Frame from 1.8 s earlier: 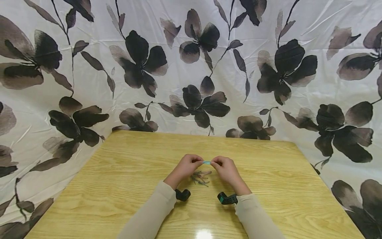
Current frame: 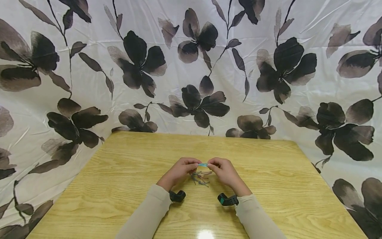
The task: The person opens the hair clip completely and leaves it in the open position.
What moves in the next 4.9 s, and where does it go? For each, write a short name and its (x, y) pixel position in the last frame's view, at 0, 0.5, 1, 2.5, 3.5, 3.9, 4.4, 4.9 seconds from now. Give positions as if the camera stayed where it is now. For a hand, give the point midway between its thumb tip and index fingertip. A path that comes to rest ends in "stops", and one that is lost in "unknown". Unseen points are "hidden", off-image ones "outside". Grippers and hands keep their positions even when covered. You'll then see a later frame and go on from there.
teal hair clip: (203, 165) (202, 166) (202, 166) (201, 175) (200, 186) (198, 187) stops
left hand: (195, 163) (194, 164) (195, 165) (192, 174) (191, 184) (187, 185) stops
right hand: (202, 164) (201, 164) (201, 165) (198, 175) (199, 184) (196, 186) stops

